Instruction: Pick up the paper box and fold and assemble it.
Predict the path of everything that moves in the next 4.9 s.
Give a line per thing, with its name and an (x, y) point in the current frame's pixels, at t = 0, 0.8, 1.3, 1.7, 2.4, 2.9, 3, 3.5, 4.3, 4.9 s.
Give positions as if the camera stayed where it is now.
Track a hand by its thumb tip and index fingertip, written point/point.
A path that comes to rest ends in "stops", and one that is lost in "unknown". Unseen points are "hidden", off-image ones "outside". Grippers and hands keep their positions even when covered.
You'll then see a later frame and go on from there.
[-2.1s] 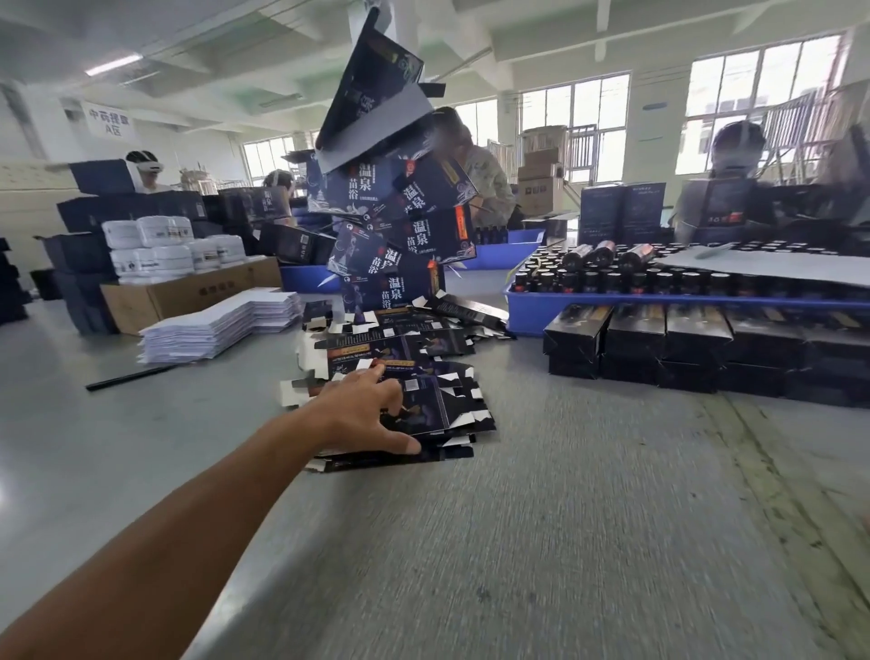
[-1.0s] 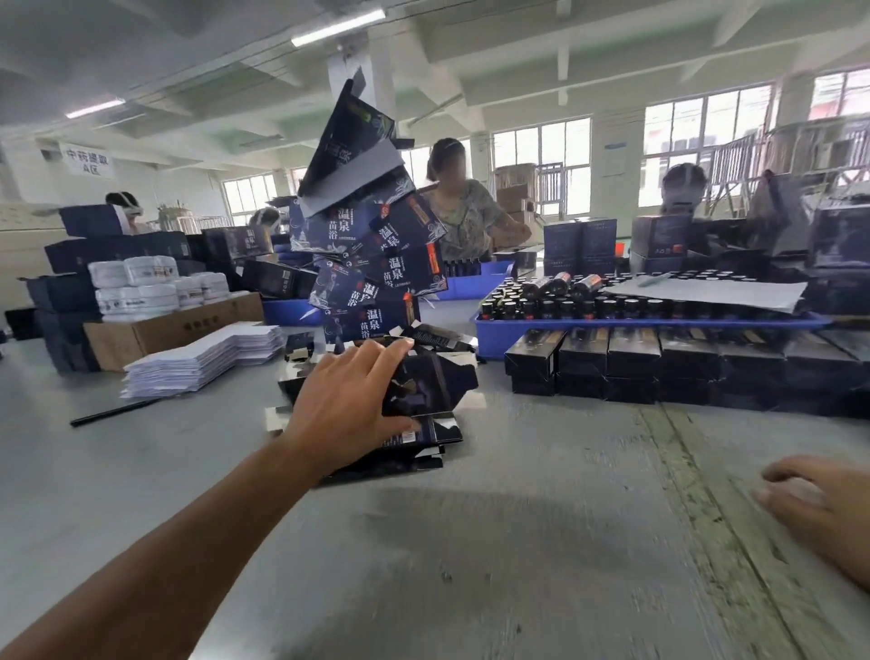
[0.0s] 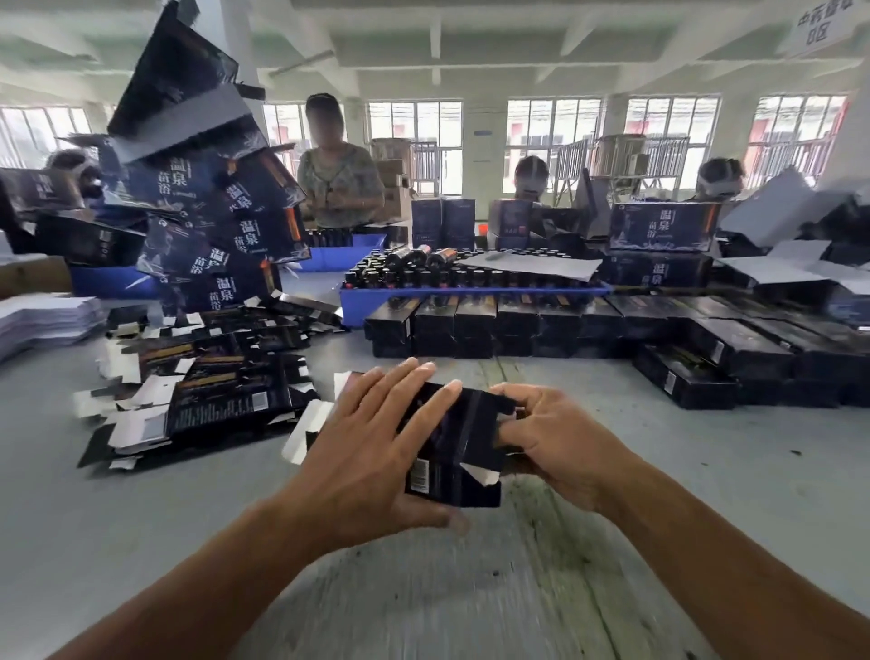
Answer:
dark navy printed paper box: (415, 442) (401, 437) (401, 424) (401, 414) (402, 414) (407, 419) (410, 419) (411, 417) (420, 424) (422, 427)
left hand: (467, 520)/(446, 380) (456, 472)/(434, 376) (447, 459)/(459, 389) (445, 460)/(442, 395) (430, 457)/(436, 400) (428, 470)/(441, 406) (426, 476)/(441, 407) (435, 462)/(441, 408) (448, 469)/(423, 369) (452, 471)/(427, 372)
right hand: (474, 435)/(460, 420) (470, 421)/(483, 398) (464, 409)/(460, 375) (466, 403)/(472, 345) (444, 422)/(446, 376) (455, 429)/(449, 387) (454, 431)/(450, 389) (455, 434)/(456, 373) (455, 422)/(449, 411) (455, 421)/(455, 407)

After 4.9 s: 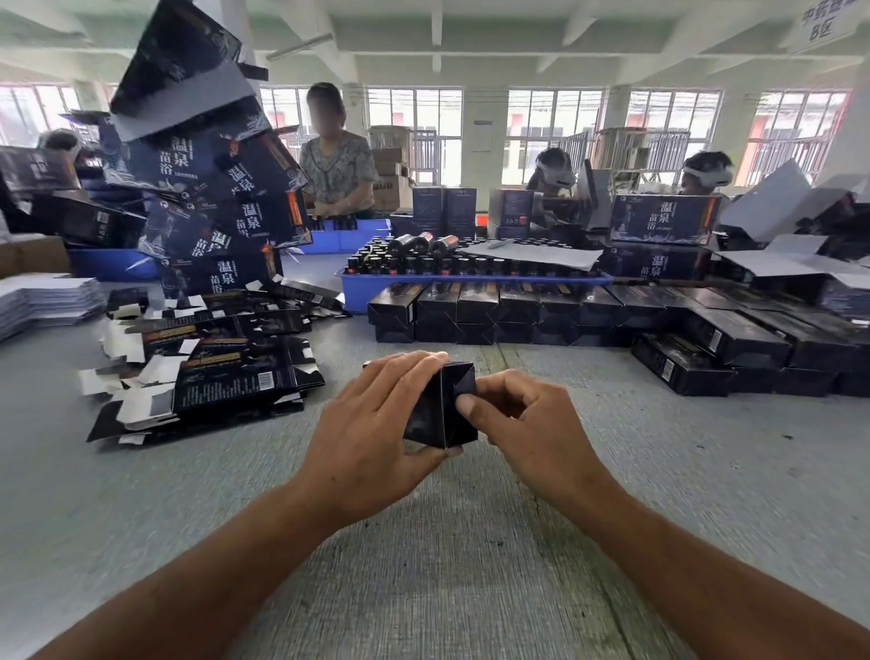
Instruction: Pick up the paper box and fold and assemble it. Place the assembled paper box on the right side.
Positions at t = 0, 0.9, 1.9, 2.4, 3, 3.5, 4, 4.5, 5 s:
dark navy printed paper box: (430, 404) (438, 392) (442, 415) (444, 417) (446, 420) (444, 423) (443, 421) (437, 401) (488, 363)
left hand: (458, 447)/(435, 351) (428, 384)/(413, 333) (413, 363)/(427, 342) (412, 362)/(426, 346) (412, 359)/(412, 339) (413, 358)/(427, 336) (411, 354)/(427, 343) (425, 394)/(409, 328) (445, 438)/(438, 367)
right hand: (462, 399)/(462, 386) (445, 450)/(444, 405) (481, 366)/(465, 326) (475, 365)/(476, 323) (489, 355)/(480, 341) (487, 359)/(477, 346) (482, 359)/(474, 340) (450, 406)/(476, 329) (494, 394)/(505, 363)

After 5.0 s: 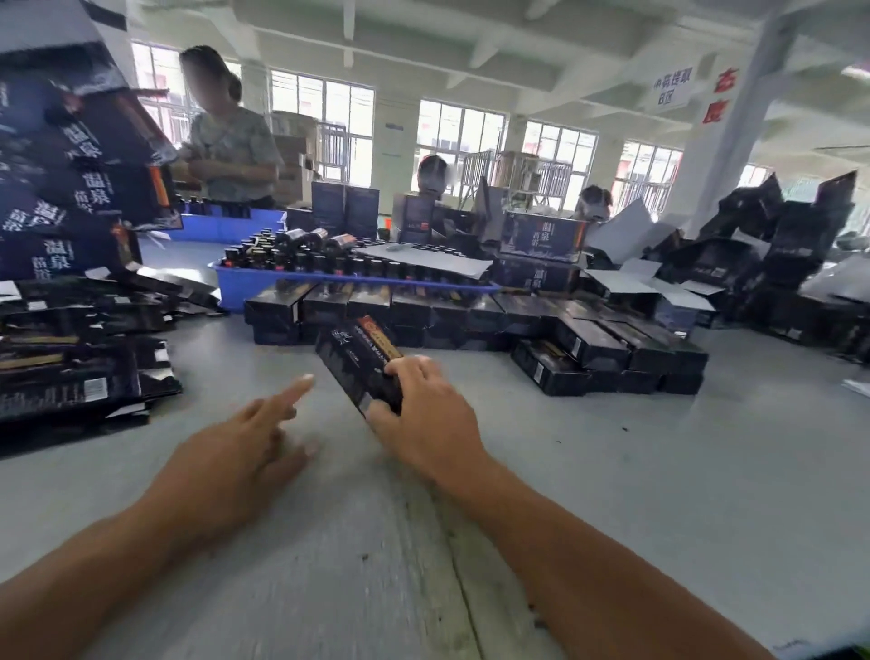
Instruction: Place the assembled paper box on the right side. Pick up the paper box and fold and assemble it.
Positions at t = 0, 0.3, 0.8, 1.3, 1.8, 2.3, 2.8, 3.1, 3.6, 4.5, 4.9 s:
dark navy printed paper box: (367, 367) (568, 337) (555, 335) stops
dark navy printed paper box: (48, 391) (48, 391) (48, 391) (48, 391) (2, 375) (23, 352) (76, 282) (283, 336) (323, 366) (337, 364) (335, 298)
left hand: (316, 447)/(313, 371) (314, 453)/(324, 416) (313, 450)/(316, 430) (119, 393)/(83, 331) (100, 387)/(66, 358) (103, 378)/(71, 311) (156, 321)/(103, 224) (333, 384)/(291, 287) (358, 422)/(327, 330) (382, 396)/(344, 333) (378, 332)/(339, 271)
right hand: (373, 399)/(387, 366) (532, 334)/(547, 323) (489, 357)/(508, 338) (357, 410)/(366, 411) (357, 411)/(363, 412) (354, 393)/(372, 413) (348, 413)/(350, 387) (371, 390)/(376, 377) (412, 357)/(378, 361) (397, 359)/(399, 356) (380, 294)/(365, 282)

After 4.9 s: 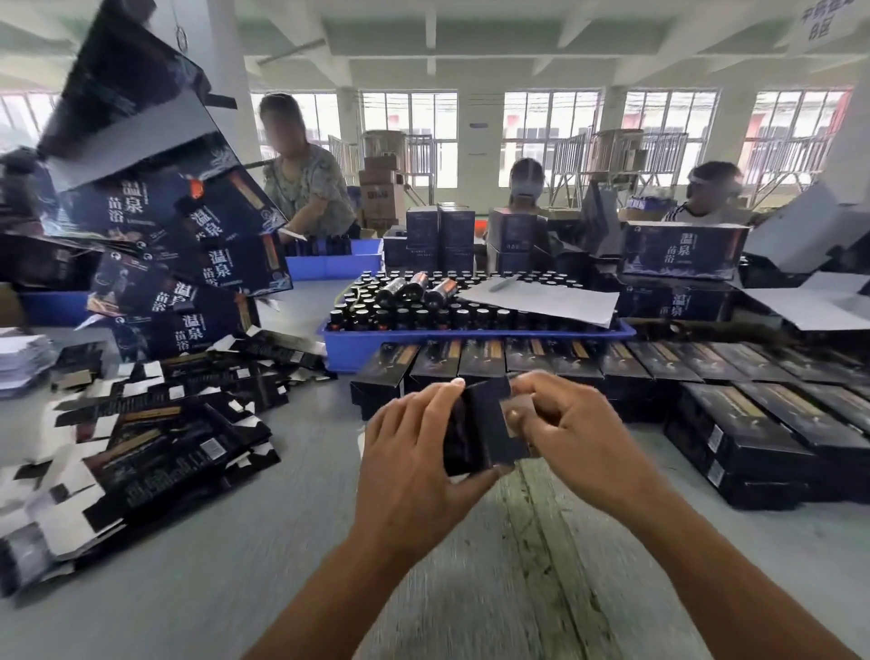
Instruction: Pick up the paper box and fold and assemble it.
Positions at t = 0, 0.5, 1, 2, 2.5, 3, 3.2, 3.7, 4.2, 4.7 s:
dark navy printed paper box: (455, 427) (472, 327) (476, 323) (452, 335) (462, 326) (462, 314) (471, 319) (478, 334) (471, 329) (501, 260)
left hand: (511, 469)/(456, 381) (507, 379)/(494, 296) (488, 389)/(499, 303) (470, 380)/(480, 301) (478, 378)/(490, 307) (499, 370)/(476, 266) (508, 381)/(478, 261) (502, 383)/(484, 291) (512, 382)/(482, 278) (474, 312)/(452, 283)
right hand: (509, 409)/(491, 399) (517, 324)/(501, 280) (513, 321)/(500, 272) (484, 378)/(476, 299) (494, 337)/(488, 294) (503, 325)/(486, 303) (502, 316)/(502, 301) (498, 322)/(495, 305) (500, 317)/(497, 298) (546, 290)/(569, 265)

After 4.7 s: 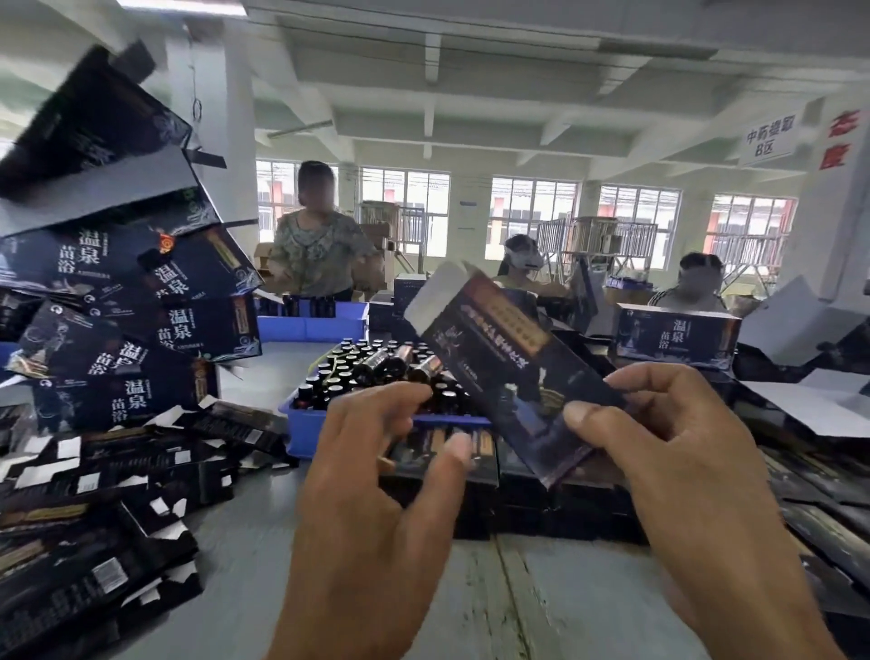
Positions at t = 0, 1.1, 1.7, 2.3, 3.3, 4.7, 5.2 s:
dark navy printed paper box: (517, 374) (471, 483) (479, 507) (476, 524) (484, 520) (498, 534) (483, 535)
left hand: (472, 434)/(444, 392) (453, 454)/(443, 358) (452, 455)/(460, 385) (457, 460)/(483, 417) (460, 443)/(478, 382) (456, 442)/(485, 398) (447, 424)/(477, 398)
right hand: (570, 410)/(596, 373) (502, 454)/(531, 337) (540, 463)/(513, 393) (512, 467)/(526, 387) (541, 446)/(514, 414) (527, 447)/(504, 393) (525, 457)/(495, 387)

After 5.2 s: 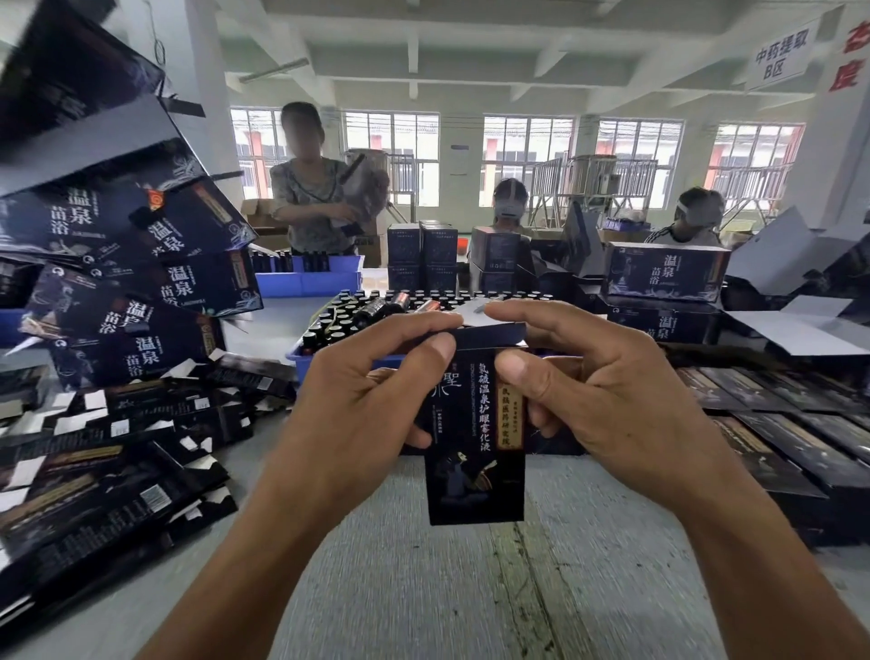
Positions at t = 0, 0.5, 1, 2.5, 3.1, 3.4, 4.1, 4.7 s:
dark navy printed paper box: (476, 426) (477, 422) (482, 425) (500, 435) (478, 432) (480, 435) (497, 445) (498, 442)
left hand: (442, 339)/(467, 314) (450, 345)/(473, 316) (453, 357)/(475, 317) (454, 358)/(463, 294) (457, 371)/(464, 298) (473, 382)/(468, 280) (478, 388)/(470, 290) (453, 369)/(469, 317)
right hand: (509, 361)/(483, 305) (499, 373)/(486, 320) (510, 376)/(490, 312) (523, 365)/(500, 291) (532, 329)/(500, 300) (524, 336)/(502, 309) (541, 337)/(513, 323) (537, 346)/(510, 311)

